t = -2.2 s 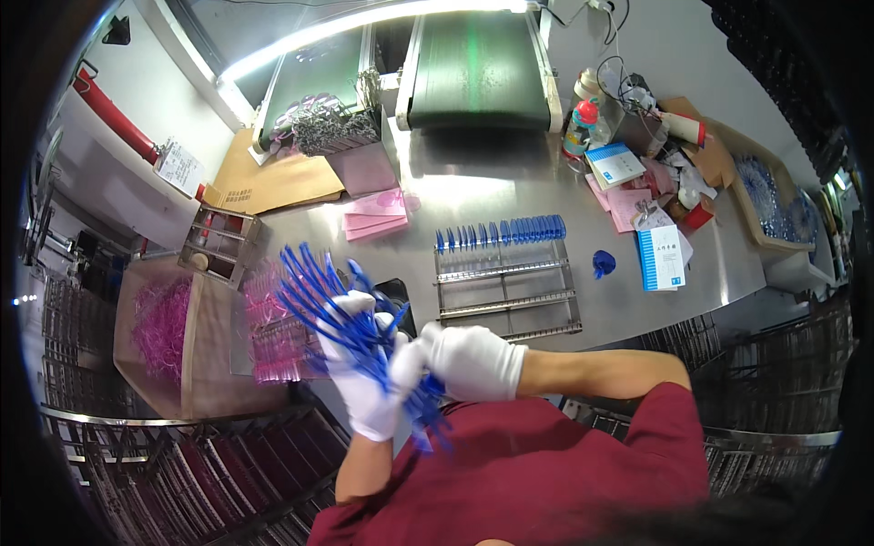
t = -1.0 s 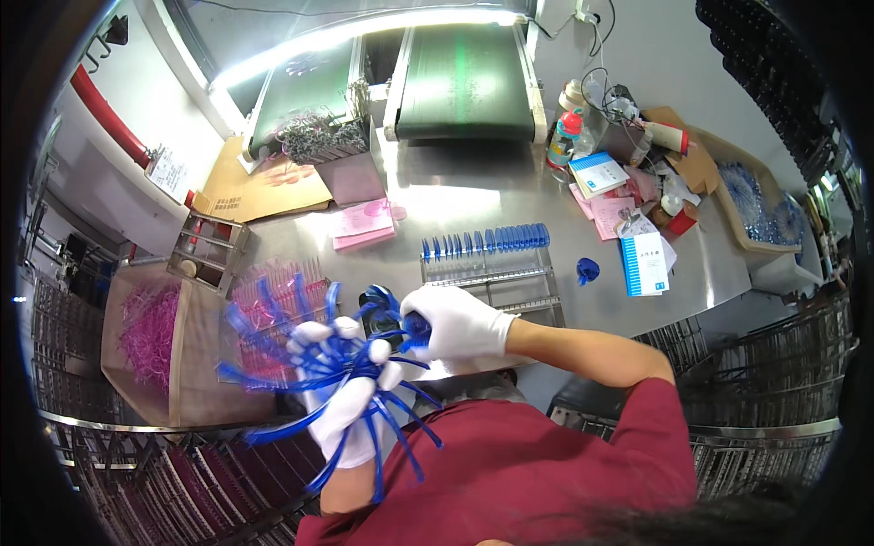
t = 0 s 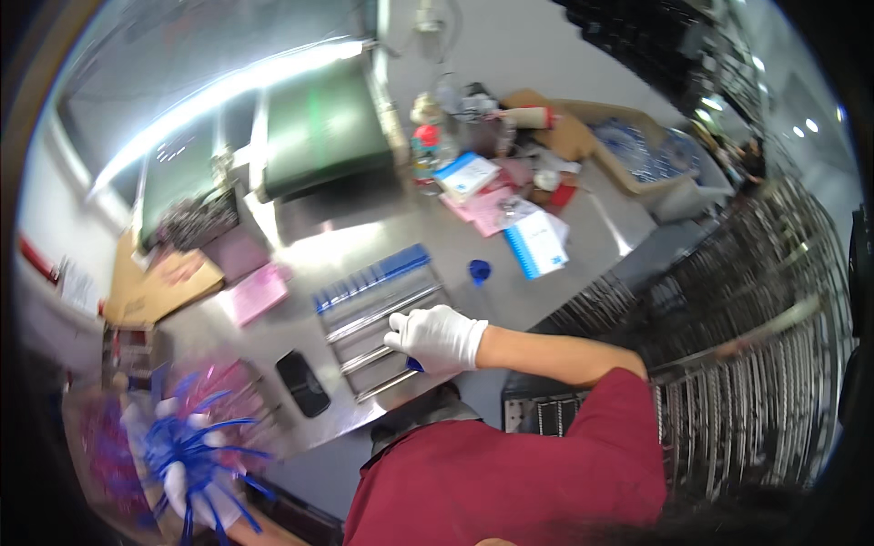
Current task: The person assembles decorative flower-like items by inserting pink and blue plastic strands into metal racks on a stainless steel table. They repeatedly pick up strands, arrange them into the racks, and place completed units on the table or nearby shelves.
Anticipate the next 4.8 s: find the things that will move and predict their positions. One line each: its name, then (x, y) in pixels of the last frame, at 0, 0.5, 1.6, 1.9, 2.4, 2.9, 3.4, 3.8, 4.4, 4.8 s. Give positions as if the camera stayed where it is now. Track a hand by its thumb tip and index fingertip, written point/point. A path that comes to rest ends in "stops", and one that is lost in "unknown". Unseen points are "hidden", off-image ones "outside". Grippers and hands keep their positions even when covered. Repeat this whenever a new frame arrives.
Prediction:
blue spoked plastic sprue: (183, 448) (617, 115) hidden hidden hidden hidden hidden hidden hidden hidden
stack of blue lenses: (415, 363) (460, 376) (318, 419) (337, 322) (308, 327) (346, 313) (350, 306) (344, 310) (364, 304) (400, 289)
left hand: (217, 421)/(211, 372) (442, 390)/(463, 345) (378, 427)/(366, 374) (352, 389)/(344, 384) (338, 434)/(345, 429) (344, 402)/(347, 401) (407, 326)/(381, 312) (347, 360)/(336, 353) (372, 346)/(349, 320) (395, 330)/(391, 296)
right hand: (408, 359)/(403, 344) (431, 373)/(423, 347) (366, 435)/(336, 412) (380, 328)/(366, 311) (328, 345)/(315, 332) (387, 328)/(366, 303) (389, 323)/(380, 299) (372, 318)/(364, 310) (399, 324)/(375, 294) (431, 308)/(415, 277)

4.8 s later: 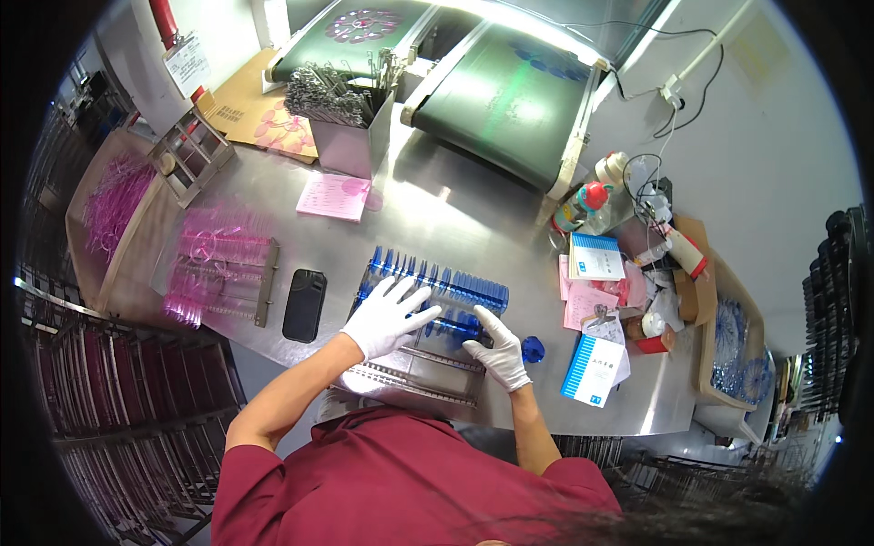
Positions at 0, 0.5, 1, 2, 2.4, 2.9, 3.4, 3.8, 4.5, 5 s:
stack of blue lenses: (451, 325) (462, 324) (415, 298) stops
metal rack with blue lenses: (423, 333) (423, 333) (423, 332) (456, 351) (475, 346) (478, 333) (469, 329) (460, 331) (422, 336) (429, 326)
thin metal rod: hidden hidden hidden (309, 267) (332, 304) (339, 314) (383, 322) (435, 324) hidden hidden
left hand: (419, 337)/(442, 308) (426, 345)/(452, 321) (368, 208)/(361, 181) (262, 200)/(263, 198) (262, 259)/(265, 260) (265, 281)/(266, 282) (314, 310)/(314, 317) (354, 318)/(363, 324) (347, 312)/(350, 311) (369, 322)/(368, 310)
right hand: (465, 345)/(477, 308) (475, 346)/(489, 311) (417, 390)/(419, 373) (451, 415)/(455, 396) (494, 406)/(485, 384) (505, 388)/(492, 368) (480, 392)/(480, 373) (469, 394)/(470, 374) (454, 354)/(456, 341) (514, 170)/(523, 155)

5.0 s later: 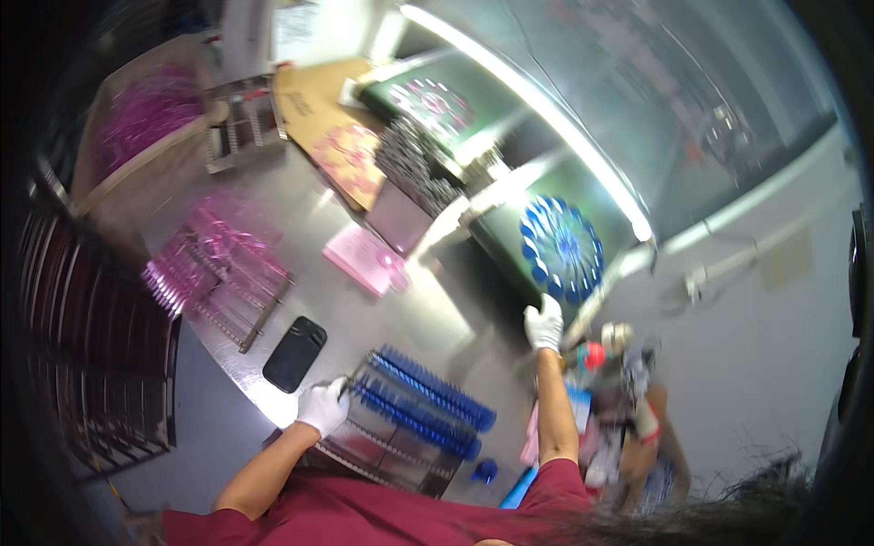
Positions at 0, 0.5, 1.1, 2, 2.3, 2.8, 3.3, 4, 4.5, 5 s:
blue lens wheel: (563, 247) (527, 268) (432, 411) hidden hidden (456, 407) stops
pink lens wheel: (350, 158) (350, 158) (350, 158) (364, 160) (384, 171) (200, 206) (108, 159) (55, 204) (54, 244) (59, 283)
stack of pink lenses: hidden hidden hidden hidden hidden hidden hidden hidden (137, 294) (179, 288)
left hand: (345, 394)/(346, 380) (355, 387)/(354, 375) (369, 387)/(370, 363) (131, 255)/(137, 246) (131, 265)/(138, 259) (195, 230)/(218, 212) (103, 167)/(134, 125) (61, 215)/(60, 171) (39, 266)/(53, 218) (43, 283)/(56, 270)
right hand: (532, 305)/(543, 294) (532, 296)/(536, 299) (447, 410)/(451, 406) (379, 179)/(392, 182) (401, 193)/(402, 195) (245, 258)/(257, 228) (169, 293)/(178, 279) (119, 274)/(94, 226) (143, 276)/(142, 250) (139, 300)/(153, 279)

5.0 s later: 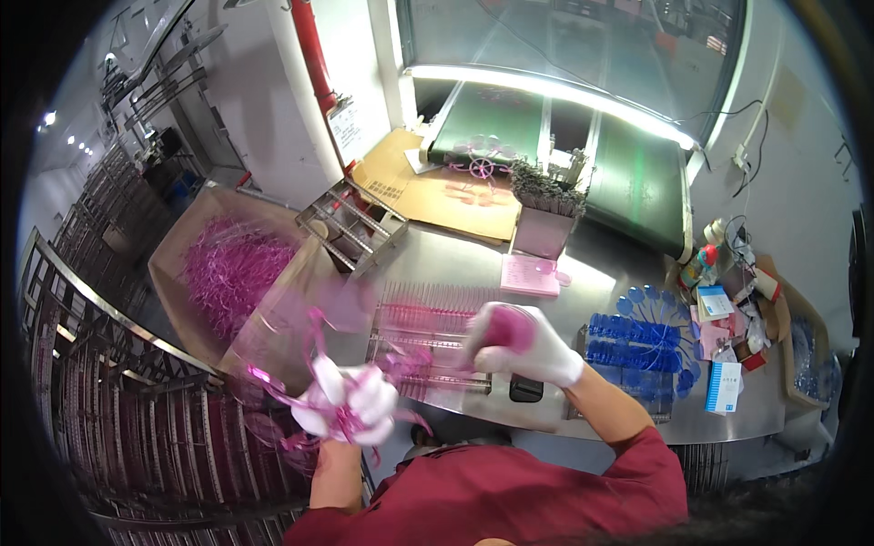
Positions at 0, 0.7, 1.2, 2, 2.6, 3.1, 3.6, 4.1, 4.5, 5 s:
pink lens wheel: (341, 415) (378, 424) (379, 360) (460, 290) hidden hidden hidden hidden hidden hidden
stack of pink lenses: (508, 329) (441, 382) (434, 406) (518, 357) (501, 371) (471, 390) (427, 386) (397, 373) (421, 376) (423, 377)
left hand: (315, 429)/(329, 407) (389, 470)/(398, 445) (377, 363)/(384, 340) (504, 336)/(525, 274) (483, 350)/(481, 270) (486, 413)/(462, 348) (453, 399)/(446, 370) (419, 400)/(418, 359) (430, 406)/(442, 372) (416, 403)/(437, 372)
right hand: (468, 364)/(470, 342) (454, 418)/(434, 394) (443, 385)/(446, 375) (530, 326)/(505, 320) (485, 382)/(498, 357) (483, 404)/(477, 366) (447, 391)/(425, 360) (409, 433)/(397, 375) (416, 429)/(409, 383) (429, 425)/(424, 390)

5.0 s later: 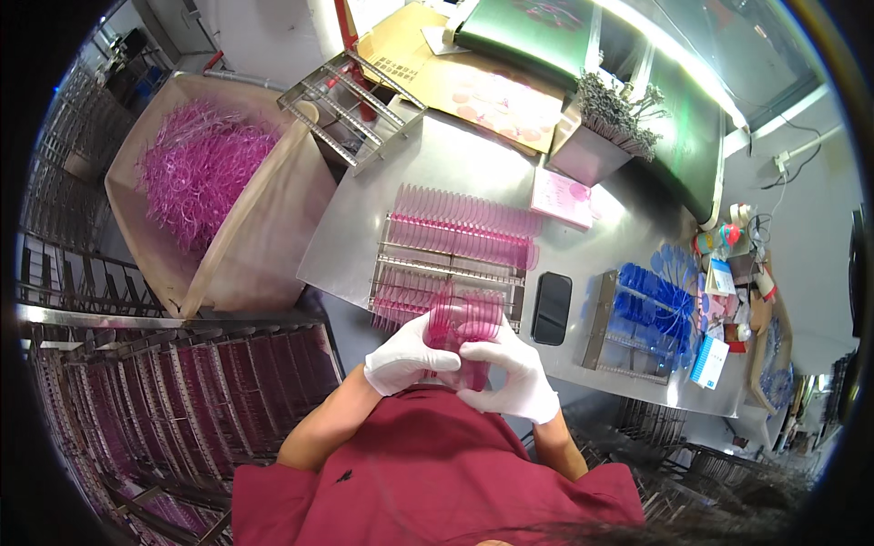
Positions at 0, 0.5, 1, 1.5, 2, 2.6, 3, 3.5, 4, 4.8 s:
stack of pink lenses: (463, 328) (443, 313) (447, 319) (419, 316) (525, 323) (500, 329) (512, 320) (477, 328) (502, 323) (475, 318)
left hand: (457, 365)/(475, 318) (306, 284)/(321, 282) (345, 294)/(357, 301) (444, 345)/(408, 255) (509, 347)/(488, 298) (516, 330)/(480, 281) (526, 346)/(484, 292) (454, 346)/(471, 301) (483, 362)/(509, 318) (446, 330)/(457, 288)
right hand: (468, 387)/(468, 350) (443, 339)/(448, 310) (458, 357)/(460, 320) (458, 379)/(466, 316) (532, 357)/(535, 310) (494, 371)/(495, 326) (507, 360)/(510, 318) (473, 356)/(474, 324) (519, 352)/(524, 313) (487, 356)/(486, 317)

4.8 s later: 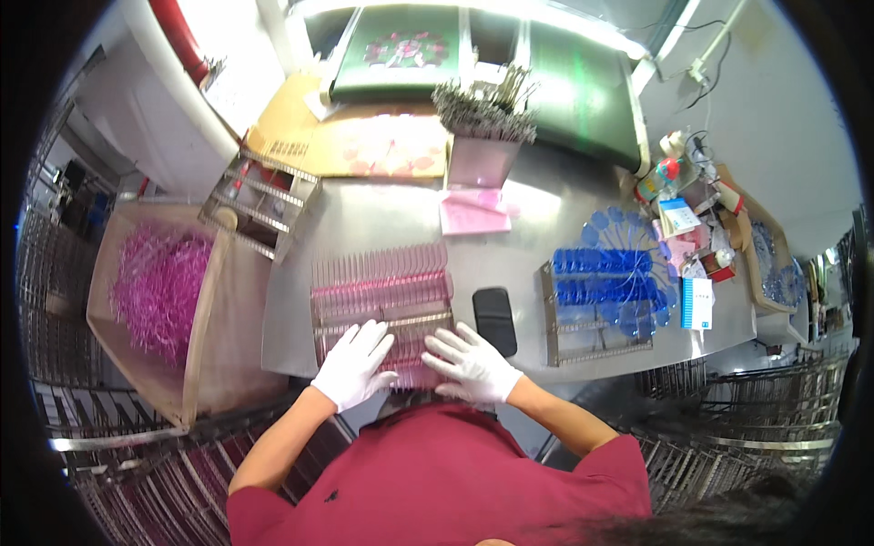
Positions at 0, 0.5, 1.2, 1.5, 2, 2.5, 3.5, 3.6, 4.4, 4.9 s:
metal rack with pink lenses: (384, 319) (384, 319) (381, 316) (394, 289) (406, 278) (406, 273) (402, 281) (402, 279) (366, 325) (318, 361)
thin metal rod: hidden hidden (242, 328) (271, 346) (296, 347) (289, 338) (353, 350) (344, 356) hidden hidden
left hand: (393, 377)/(389, 337) (458, 137)/(451, 128) (203, 310)/(204, 307) (219, 328)/(221, 327) (233, 323)/(236, 329) (224, 320)/(227, 323) (309, 363)/(314, 360) (300, 367)/(304, 367) (326, 374)/(322, 366) (348, 465)/(360, 462)
right hand: (441, 388)/(427, 354) (483, 375)/(483, 354) (457, 343)/(462, 319) (486, 302)/(487, 297) (493, 277)/(493, 280) (497, 275)/(494, 275) (497, 279)/(499, 286) (496, 280)/(500, 286) (474, 335)/(466, 336) (313, 348)/(287, 332)

